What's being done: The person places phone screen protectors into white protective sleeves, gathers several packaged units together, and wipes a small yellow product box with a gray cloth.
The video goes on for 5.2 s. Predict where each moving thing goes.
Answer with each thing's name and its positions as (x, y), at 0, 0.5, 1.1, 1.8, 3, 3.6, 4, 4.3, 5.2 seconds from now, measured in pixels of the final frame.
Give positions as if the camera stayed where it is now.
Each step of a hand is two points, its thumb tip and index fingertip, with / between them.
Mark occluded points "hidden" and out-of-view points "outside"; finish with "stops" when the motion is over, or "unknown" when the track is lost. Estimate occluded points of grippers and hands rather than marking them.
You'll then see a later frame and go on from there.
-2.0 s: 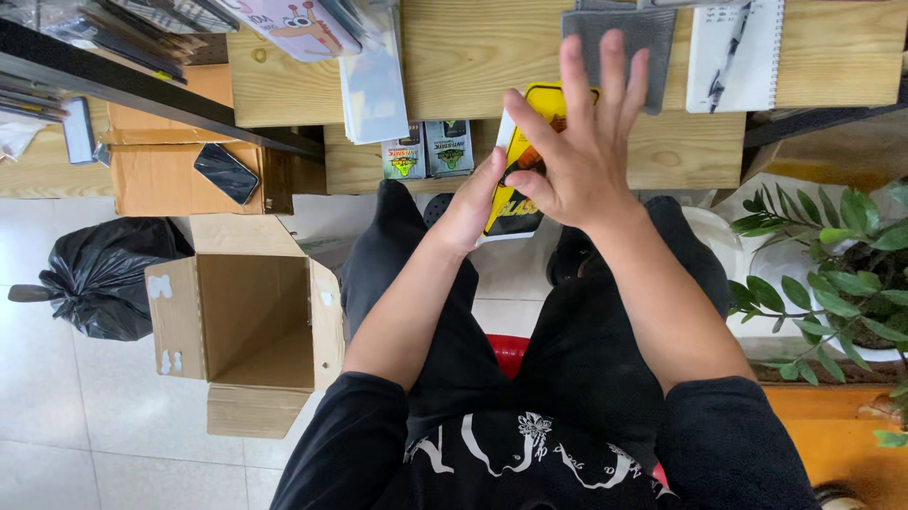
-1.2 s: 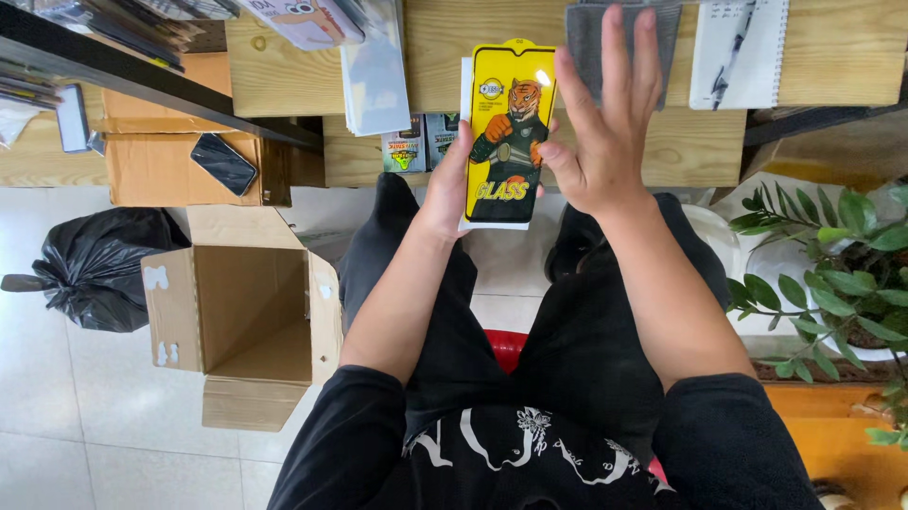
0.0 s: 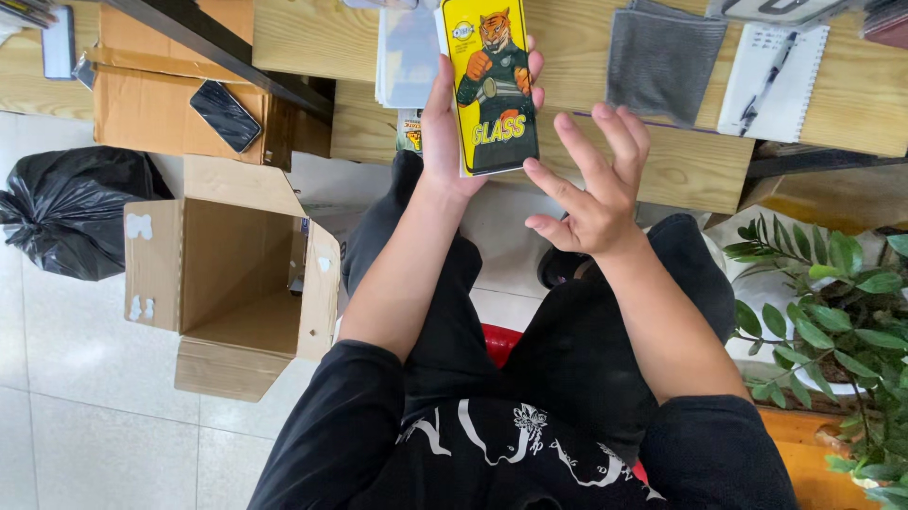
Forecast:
yellow tiger-print screen protector with white back: (491, 79) (515, 97) (574, 154) (595, 119) (663, 133) (658, 132) (664, 124) (663, 125) (653, 125)
white translucent protective sleeve: (443, 51) (473, 61) (563, 108) (583, 122) (532, 107) (537, 111) stops
left hand: (444, 57)/(511, 33) (474, 69)/(550, 55) (538, 136)/(593, 135) (580, 162)/(600, 95) (526, 105)/(542, 77) stops
right hand: (536, 231)/(523, 166) (509, 242)/(478, 185) (586, 192)/(558, 110) (598, 141)/(640, 59) (754, 93)/(693, 35) (747, 91)/(688, 32) (750, 76)/(660, 40) (748, 78)/(656, 39) (740, 76)/(683, 24)

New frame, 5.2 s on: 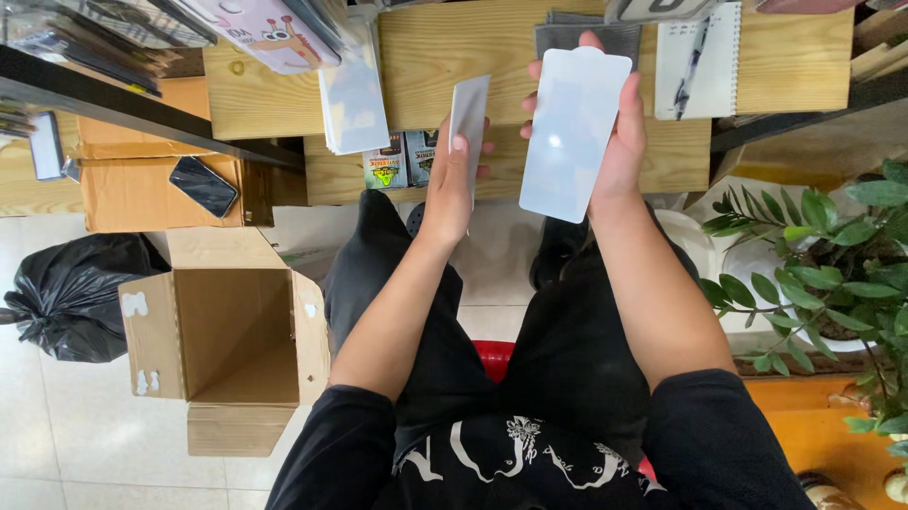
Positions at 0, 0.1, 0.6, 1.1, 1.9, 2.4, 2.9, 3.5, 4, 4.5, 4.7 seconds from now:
yellow tiger-print screen protector with white back: (573, 133) (573, 134) (574, 134) (574, 138) (578, 132) (577, 135) (576, 134) (576, 136) (618, 106) (641, 85) (644, 86)
white translucent protective sleeve: (470, 139) (469, 140) (472, 140) (474, 142) (474, 141) (474, 144) (474, 142) (478, 146) (488, 132) (508, 145) (517, 143)
left hand: (456, 137)/(469, 104) (456, 138)/(469, 105) (458, 138)/(467, 103) (459, 141)/(474, 106) (462, 137)/(471, 107) (462, 141)/(470, 108) (461, 142)/(471, 107) (463, 142)/(478, 110) (482, 146)/(485, 140) (492, 160)/(498, 147) (498, 161)/(508, 146)
right hand: (634, 77)/(580, 38) (634, 79)/(580, 41) (634, 79)/(579, 40) (635, 86)/(579, 46) (639, 78)/(584, 38) (638, 82)/(583, 42) (636, 78)/(581, 41) (636, 80)/(581, 41) (700, 64)/(673, 3) (739, 58)/(716, 7) (737, 59)/(724, 12)

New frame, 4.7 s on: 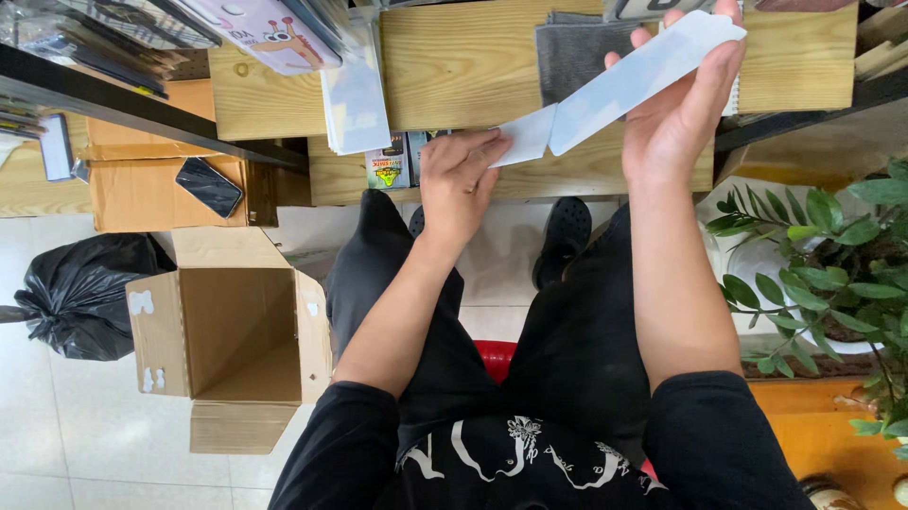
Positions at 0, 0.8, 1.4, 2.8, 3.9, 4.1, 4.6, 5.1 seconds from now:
yellow tiger-print screen protector with white back: (643, 82) (619, 88) (577, 105) (493, 139) (488, 132) (507, 121) (498, 141) (490, 148)
white translucent protective sleeve: (516, 140) (517, 146) (523, 140) (493, 139) (488, 132) (507, 121) (498, 141) (490, 148)
left hand: (497, 158)/(507, 143) (489, 156)/(501, 163) (498, 160)/(504, 157) (459, 143)/(433, 157) (427, 123)/(438, 103) (427, 149)/(455, 99) (465, 148)/(446, 150) (463, 146)/(442, 159)
right hand: (735, 53)/(723, 7) (700, 61)/(706, 16) (609, 105)/(652, 43) (527, 129)/(553, 140) (523, 125)/(526, 118) (548, 116)/(540, 110) (534, 131)/(545, 126) (519, 137)/(539, 142)

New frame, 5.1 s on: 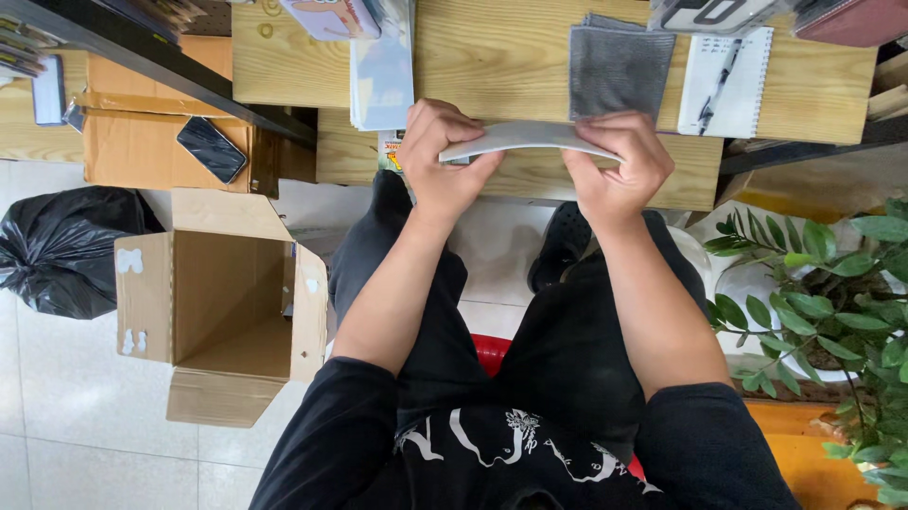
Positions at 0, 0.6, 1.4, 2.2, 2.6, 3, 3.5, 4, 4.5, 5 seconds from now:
yellow tiger-print screen protector with white back: (529, 136) (515, 105) (525, 104) (533, 79) hidden hidden hidden hidden hidden hidden
white translucent protective sleeve: (529, 136) (515, 105) (525, 104) (533, 79) (513, 90) hidden hidden hidden hidden hidden
stack of sleeved screen protectors: (382, 69) (390, 62) (371, 59) (499, 96) (512, 106) (535, 77) (533, 61) (530, 62) (525, 52) (528, 61)
left hand: (503, 131)/(480, 141) (429, 96)/(356, 47) (390, 94)/(334, 46) (512, 140)/(476, 79) (496, 121)/(482, 102) (506, 124)/(500, 62) (525, 91)/(486, 43) (521, 97)/(484, 49) (505, 82)/(467, 37) (502, 90)/(488, 39)
right hand: (559, 128)/(578, 136) (539, 122)/(560, 137) (545, 118)/(571, 131) (540, 138)/(527, 112) (534, 109)/(556, 104) (528, 115)/(547, 75) (519, 91)/(559, 47) (512, 97)/(550, 58) (513, 90)/(543, 47) (511, 96)/(564, 39)

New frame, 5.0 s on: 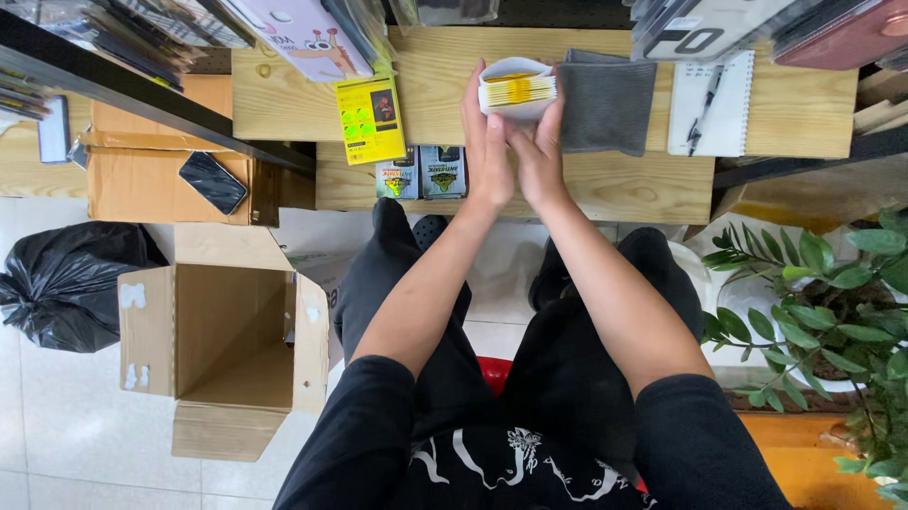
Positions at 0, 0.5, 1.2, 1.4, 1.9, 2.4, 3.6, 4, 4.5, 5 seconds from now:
stack of sleeved screen protectors: (516, 92) (515, 93) (539, 108) (542, 114) (552, 111) (543, 110) (536, 111) stops
left hand: (492, 121)/(477, 71) (505, 120)/(479, 75) (518, 117)/(531, 102) (522, 142)/(541, 134) (513, 147)/(507, 130) (502, 139)/(500, 128) (503, 139)/(508, 126) (500, 138)/(502, 121) (514, 137)/(519, 118) (506, 132)/(513, 116)
right hand: (502, 123)/(551, 67) (504, 119)/(549, 68) (549, 98)/(549, 87) (556, 96)/(551, 97) (601, 92)/(602, 100) (584, 97)/(581, 88) (574, 98)/(569, 90) (576, 99)/(570, 95) (565, 104)/(559, 92) (563, 106)/(558, 95)

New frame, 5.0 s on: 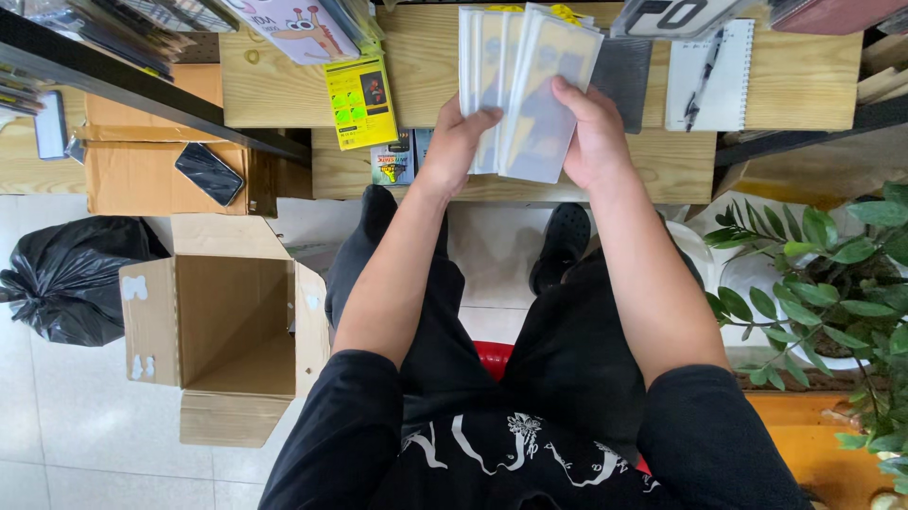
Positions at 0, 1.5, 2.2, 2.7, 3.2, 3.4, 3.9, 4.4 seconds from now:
stack of sleeved screen protectors: (526, 93) (533, 78) (517, 78) (516, 82) (520, 85) (534, 101) (530, 121) (558, 117)
small yellow product box: (360, 101) (360, 101) (360, 101) (360, 101) (360, 101) (356, 90) (458, 138) (481, 143)
left hand: (498, 114)/(505, 98) (497, 89)/(486, 94) (519, 101)/(481, 53) (527, 109)/(490, 68) (498, 88)/(492, 58) (404, 80)/(357, 65) (464, 189)/(438, 108) (507, 179)/(461, 104)
right hand: (555, 85)/(551, 74) (548, 80)/(554, 52) (511, 98)/(540, 45) (504, 102)/(529, 59) (509, 95)/(531, 68) (533, 93)/(548, 72) (530, 122)/(539, 75) (558, 125)/(576, 73)

